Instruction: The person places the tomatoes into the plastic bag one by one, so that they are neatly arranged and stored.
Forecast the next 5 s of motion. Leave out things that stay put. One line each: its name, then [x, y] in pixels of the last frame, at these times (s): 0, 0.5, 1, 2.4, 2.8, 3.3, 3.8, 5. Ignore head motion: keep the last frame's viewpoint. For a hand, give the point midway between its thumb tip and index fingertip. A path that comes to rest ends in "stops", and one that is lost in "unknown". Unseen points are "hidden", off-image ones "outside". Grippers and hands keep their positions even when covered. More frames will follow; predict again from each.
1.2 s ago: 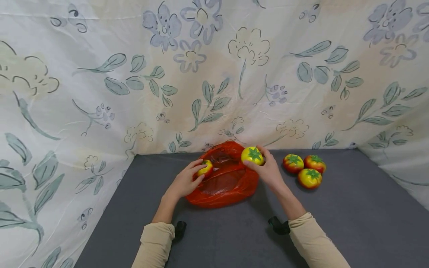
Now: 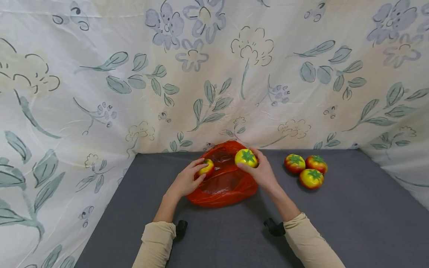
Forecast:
yellow-red tomato with green top: [245, 159] [242, 162] [239, 164] [231, 166] [229, 168] [225, 170] [222, 171] [216, 175]
right hand: [246, 156] [243, 158] [240, 160] [230, 164] [228, 165] [224, 168] [221, 169] [215, 173]

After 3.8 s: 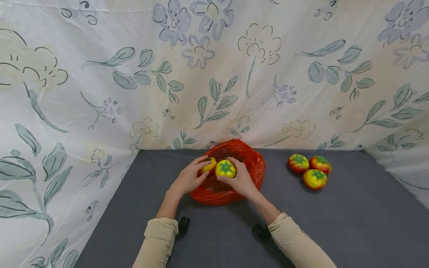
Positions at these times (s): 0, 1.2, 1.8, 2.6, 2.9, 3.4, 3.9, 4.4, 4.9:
yellow-red tomato with green top: [225, 170] [220, 173] [215, 177] [212, 180] stops
right hand: [224, 168] [218, 171] [214, 175] [210, 178] [210, 179] [211, 178] [214, 176] [224, 168] [239, 159]

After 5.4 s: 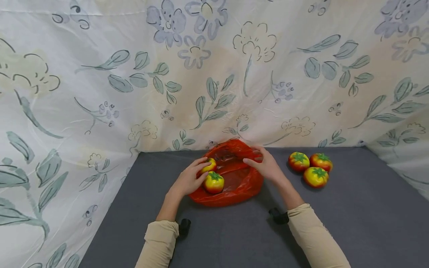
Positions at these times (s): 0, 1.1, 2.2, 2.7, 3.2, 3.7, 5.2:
right hand: [250, 153] [290, 148] [308, 144] [313, 144] [319, 145] [324, 147] [337, 161]

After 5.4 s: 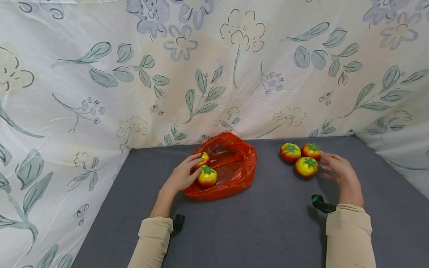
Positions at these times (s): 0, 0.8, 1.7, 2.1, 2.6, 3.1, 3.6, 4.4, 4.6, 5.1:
yellow-red tomato with green top: [306, 167] [306, 167] [306, 167] [306, 166] [306, 166] [307, 167] [308, 165] [310, 161] stops
right hand: [326, 154] [319, 157] [311, 158] [308, 160] [309, 160] [310, 159] [309, 158] [314, 154] stops

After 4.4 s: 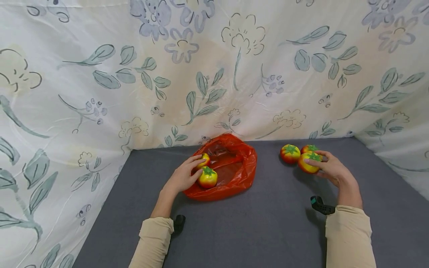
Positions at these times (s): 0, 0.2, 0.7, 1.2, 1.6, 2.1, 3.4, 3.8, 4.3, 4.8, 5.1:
yellow-red tomato with green top: [310, 162] [310, 162] [310, 160] [309, 156] [305, 152] [297, 150] [279, 146] [274, 145] [269, 146] [263, 145] [260, 145]
right hand: [314, 155] [314, 155] [314, 153] [313, 149] [308, 145] [301, 142] [281, 139] [275, 138] [270, 138] [265, 138] [263, 138]

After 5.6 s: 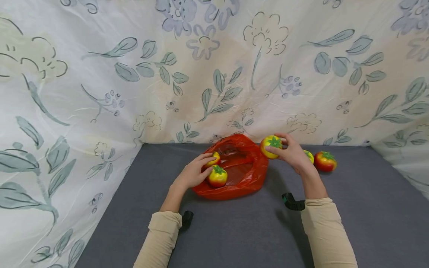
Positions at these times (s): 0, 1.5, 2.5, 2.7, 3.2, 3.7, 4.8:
yellow-red tomato with green top: [271, 147] [257, 146] [247, 148] [245, 148] [241, 150] [236, 151] [231, 153]
right hand: [273, 140] [258, 140] [247, 143] [245, 143] [241, 145] [236, 147] [230, 149]

